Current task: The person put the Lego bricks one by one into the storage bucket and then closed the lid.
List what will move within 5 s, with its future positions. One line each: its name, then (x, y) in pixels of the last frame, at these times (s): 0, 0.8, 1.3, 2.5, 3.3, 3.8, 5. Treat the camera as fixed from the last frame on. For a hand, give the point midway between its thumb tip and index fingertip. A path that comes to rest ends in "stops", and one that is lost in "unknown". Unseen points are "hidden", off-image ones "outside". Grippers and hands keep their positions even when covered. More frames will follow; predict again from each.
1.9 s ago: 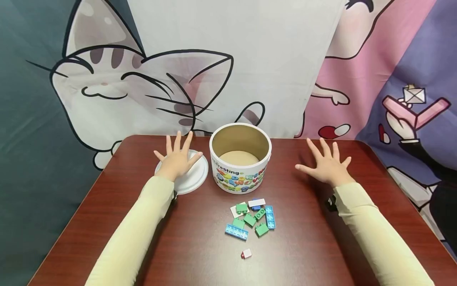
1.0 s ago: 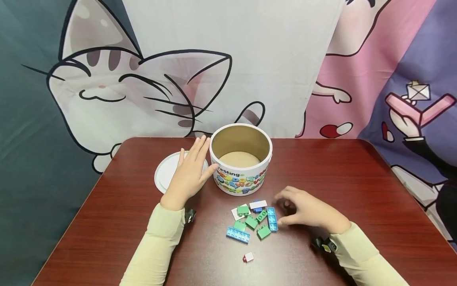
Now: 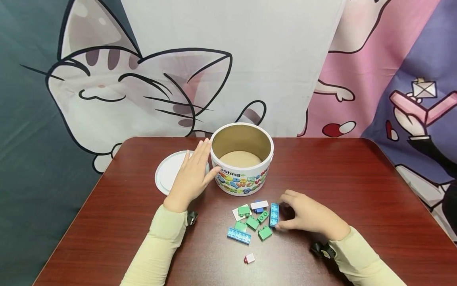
long light blue brick: (274, 215) (274, 183) (263, 153) (229, 159) stops
right hand: (276, 218) (277, 189) (266, 158) (234, 139) (262, 171) (265, 194) (267, 206)

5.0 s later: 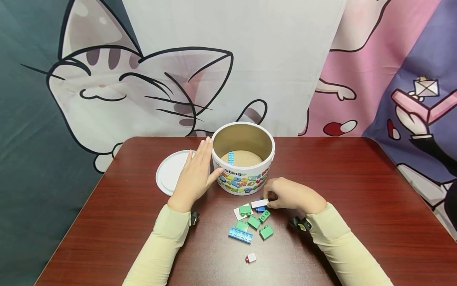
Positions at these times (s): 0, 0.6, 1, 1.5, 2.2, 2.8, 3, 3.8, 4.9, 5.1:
narrow white brick: (259, 203) (254, 197) (250, 175) (241, 148) (238, 155) stops
dark blue brick: (261, 209) (261, 209) (261, 209) (261, 209) (261, 209) (261, 209) (261, 209) (259, 204) (253, 198) (252, 195)
right hand: (268, 205) (262, 200) (257, 182) (248, 151) (248, 143) (258, 176) (260, 186) (256, 206) (250, 201) (249, 198)

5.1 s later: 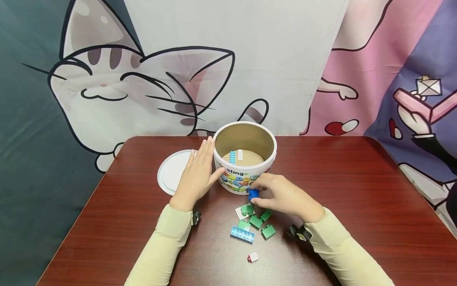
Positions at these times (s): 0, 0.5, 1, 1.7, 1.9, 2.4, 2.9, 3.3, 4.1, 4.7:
dark blue brick: (254, 195) (249, 182) (244, 158) (246, 151) hidden hidden hidden hidden hidden hidden
right hand: (251, 198) (248, 185) (243, 159) (245, 141) (248, 139) (255, 153) (262, 185) (268, 204) (268, 219) (266, 213)

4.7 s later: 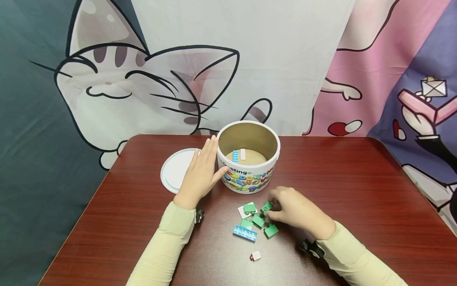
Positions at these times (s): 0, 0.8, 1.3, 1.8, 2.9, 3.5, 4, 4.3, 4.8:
green brick: (266, 208) (263, 177) (257, 151) (251, 141) (247, 155) stops
right hand: (269, 212) (265, 182) (259, 155) (253, 143) (260, 168) (247, 198) (246, 208) stops

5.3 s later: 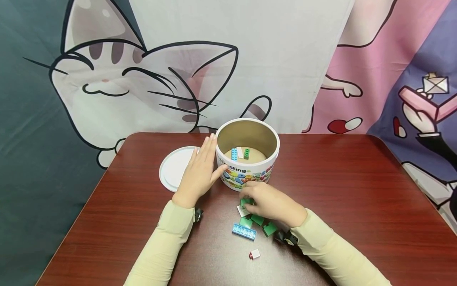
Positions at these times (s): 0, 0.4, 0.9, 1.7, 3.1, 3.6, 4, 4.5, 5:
green brick: (247, 203) (246, 196) (248, 171) (253, 139) hidden hidden hidden hidden hidden
green brick: (270, 229) (270, 229) (270, 229) (270, 229) (270, 229) (268, 229) (270, 228) (270, 227) (264, 215)
right hand: (242, 204) (241, 198) (247, 173) (252, 138) (264, 202) (267, 228) (267, 235) (267, 231) (262, 218)

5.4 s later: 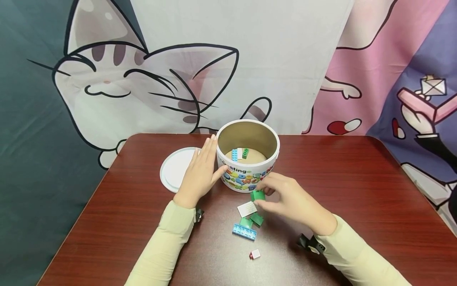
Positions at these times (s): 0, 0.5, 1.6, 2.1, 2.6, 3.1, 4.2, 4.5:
green brick: (258, 195) (262, 163) (244, 160) stops
right hand: (255, 200) (261, 166) (258, 139) (260, 159) (256, 192) (258, 210) (261, 220) (260, 216)

